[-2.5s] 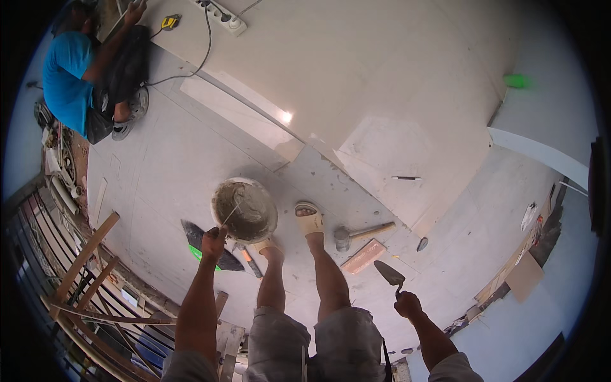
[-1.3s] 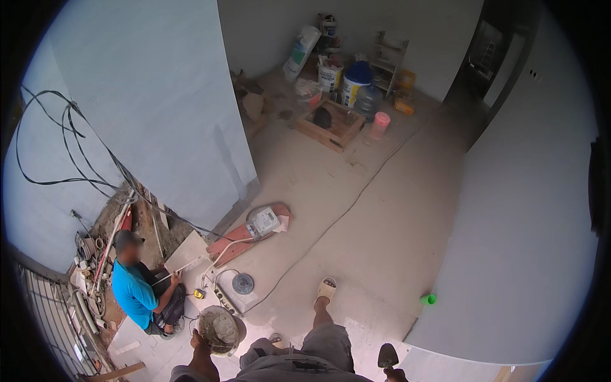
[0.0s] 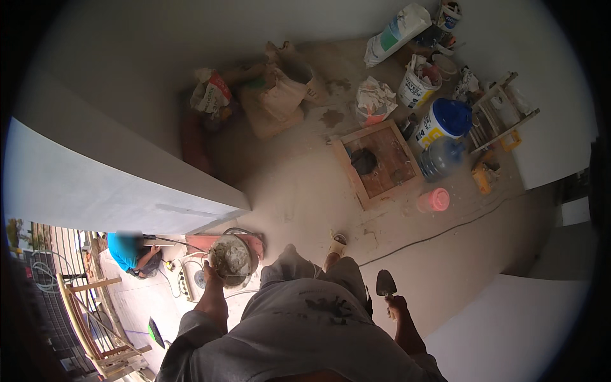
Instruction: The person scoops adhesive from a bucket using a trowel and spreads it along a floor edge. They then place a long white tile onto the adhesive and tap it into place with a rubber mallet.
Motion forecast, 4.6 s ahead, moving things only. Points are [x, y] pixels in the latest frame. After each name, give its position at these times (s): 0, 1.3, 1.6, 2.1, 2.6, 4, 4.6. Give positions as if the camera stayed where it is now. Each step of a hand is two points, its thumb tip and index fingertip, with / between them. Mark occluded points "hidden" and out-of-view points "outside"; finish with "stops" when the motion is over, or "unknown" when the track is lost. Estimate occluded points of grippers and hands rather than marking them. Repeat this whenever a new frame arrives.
mortar bucket: [232, 260] [255, 164] [256, 140] [260, 133] [265, 160] stops
wooden-handled trowel: [388, 290] [309, 81] [303, 93] [307, 91] [300, 81] [281, 151] [289, 151]
left hand: [203, 261]/[212, 263] [243, 201]/[251, 205] [242, 180]/[249, 184] [248, 171]/[257, 174] [251, 198]/[258, 203] [287, 209]/[290, 210] [281, 205]/[287, 210]
right hand: [385, 298]/[388, 305] [313, 84]/[317, 86] [305, 95]/[306, 96] [303, 94]/[304, 93] [301, 85]/[305, 88] [288, 148]/[286, 146] [297, 147]/[299, 144]

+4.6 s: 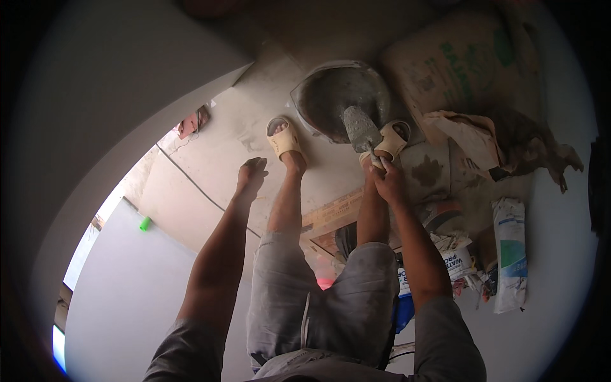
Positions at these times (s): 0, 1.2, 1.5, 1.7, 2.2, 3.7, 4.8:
mortar bucket: [345, 101] [345, 101] [345, 101] [345, 101] [345, 101] [342, 101] [222, 279]
wooden-handled trowel: [367, 142] [382, 131] [374, 123] [370, 123] [382, 116] [428, 186] [259, 177]
left hand: [263, 158]/[264, 161] [266, 157]/[267, 161] [266, 159]/[264, 159] [265, 158]/[264, 159] [268, 152]/[271, 156] [319, 116]/[314, 117] [219, 288]/[231, 282]
right hand: [372, 167]/[382, 158] [379, 161]/[390, 150] [373, 149]/[383, 138] [369, 151]/[380, 141] [374, 158]/[386, 141] [430, 217]/[433, 206] [297, 211]/[305, 197]

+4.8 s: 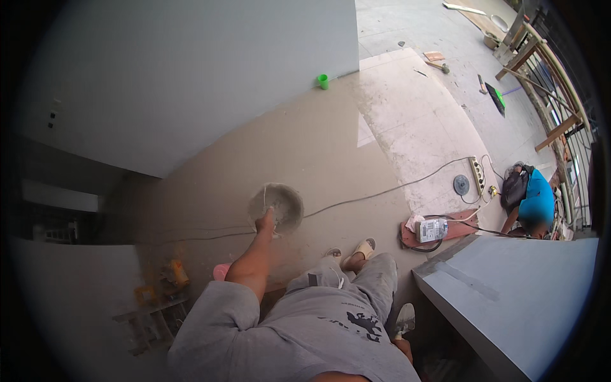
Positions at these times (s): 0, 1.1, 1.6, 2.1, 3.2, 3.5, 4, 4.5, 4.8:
mortar bucket: [277, 208] [304, 128] [349, 62] [411, 45] [519, 135] [506, 146] [497, 149] [498, 157] [497, 155]
wooden-handled trowel: [404, 325] [472, 176] [476, 156] [490, 134] [487, 114] [472, 92] [477, 112] [476, 126] [476, 124]
left hand: [273, 207]/[271, 216] [262, 118]/[272, 128] [330, 37]/[330, 50] [408, 28]/[409, 38] [520, 126]/[517, 125] [511, 145]/[510, 142] [512, 161]/[514, 158] [507, 172]/[509, 175] [503, 175]/[505, 176]
right hand: [391, 339]/[393, 339] [448, 183]/[453, 190] [462, 158]/[461, 162] [476, 131]/[476, 134] [483, 102]/[478, 102] [474, 83]/[470, 82] [478, 101]/[475, 101] [475, 117]/[470, 118] [469, 125]/[464, 125]

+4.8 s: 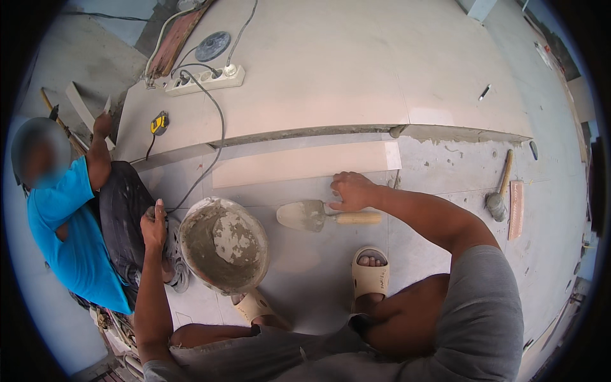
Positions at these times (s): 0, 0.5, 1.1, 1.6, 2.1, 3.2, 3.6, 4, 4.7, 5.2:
long white tile strip: [306, 162] [301, 166] [307, 189] [305, 188] [305, 188] [305, 188] [305, 188] [305, 183] [306, 189] [306, 190]
left hand: [161, 202]/[163, 217] [190, 171]/[198, 179] [222, 171]/[215, 179] [206, 165]/[213, 150] [211, 161]/[214, 147] [216, 152]/[220, 157] [207, 144]/[205, 147] [204, 140]/[209, 142] stops
right hand: [334, 205]/[340, 192] [344, 179]/[341, 146] [352, 203]/[348, 172] [351, 204]/[349, 173] [351, 204]/[349, 173] [357, 210]/[351, 176] [352, 209]/[347, 174] [349, 196]/[353, 172] [370, 181]/[373, 171] [372, 182]/[377, 174]

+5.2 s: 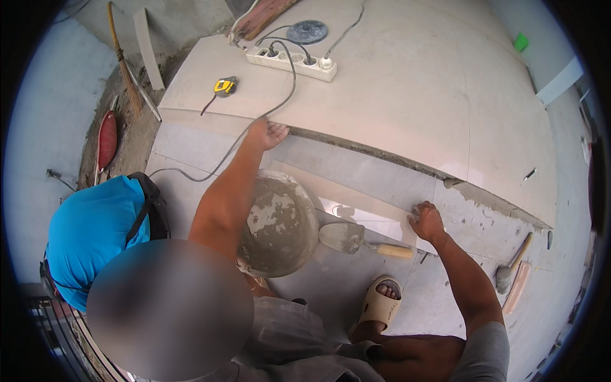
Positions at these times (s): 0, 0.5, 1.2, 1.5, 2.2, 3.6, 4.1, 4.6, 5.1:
mortar bucket: [273, 223] [273, 223] [278, 228] [274, 231] [288, 244] [299, 246] [319, 232] [337, 252] [285, 249]
wooden-handled trowel: [361, 242] [361, 242] [361, 240] [374, 242] [363, 231] [318, 235] [326, 216] [338, 241] [322, 243]
long white tile strip: [353, 204] [363, 208] [371, 215] stops
left hand: [266, 118]/[275, 122] [260, 124]/[263, 124] [231, 160]/[229, 176] [219, 168]/[227, 186] [274, 161]/[264, 168] [287, 166]/[284, 175] [293, 169]/[289, 179] [292, 170]/[291, 183] [274, 174]/[281, 183]
right hand: [411, 219]/[417, 213] [397, 237]/[409, 211] [371, 251]/[373, 240] [392, 249]/[389, 237] [389, 244]/[393, 227] [330, 252]/[341, 246] [340, 239]/[347, 234] [356, 260]/[364, 259] [319, 238]/[335, 248]

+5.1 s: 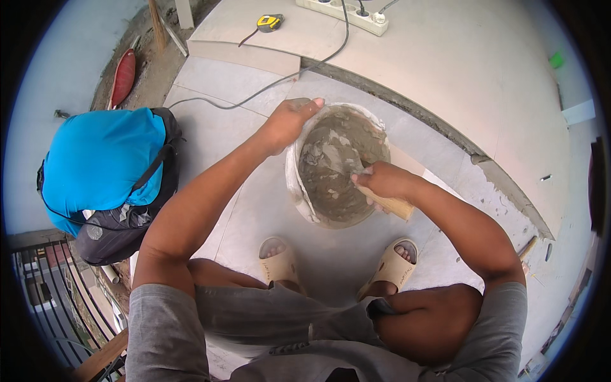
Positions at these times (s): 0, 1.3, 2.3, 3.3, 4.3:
wooden-handled trowel: [362, 180] [335, 160] [400, 132] [334, 208] [342, 148]
left hand: [321, 101]/[322, 116] [314, 90]/[319, 108] [353, 95]/[328, 106] [318, 98]/[319, 112] [310, 100]/[317, 111]
right hand: [354, 178]/[366, 194] [362, 162]/[363, 156] [407, 158]/[419, 157] [328, 206]/[329, 216] [346, 133]/[336, 150]

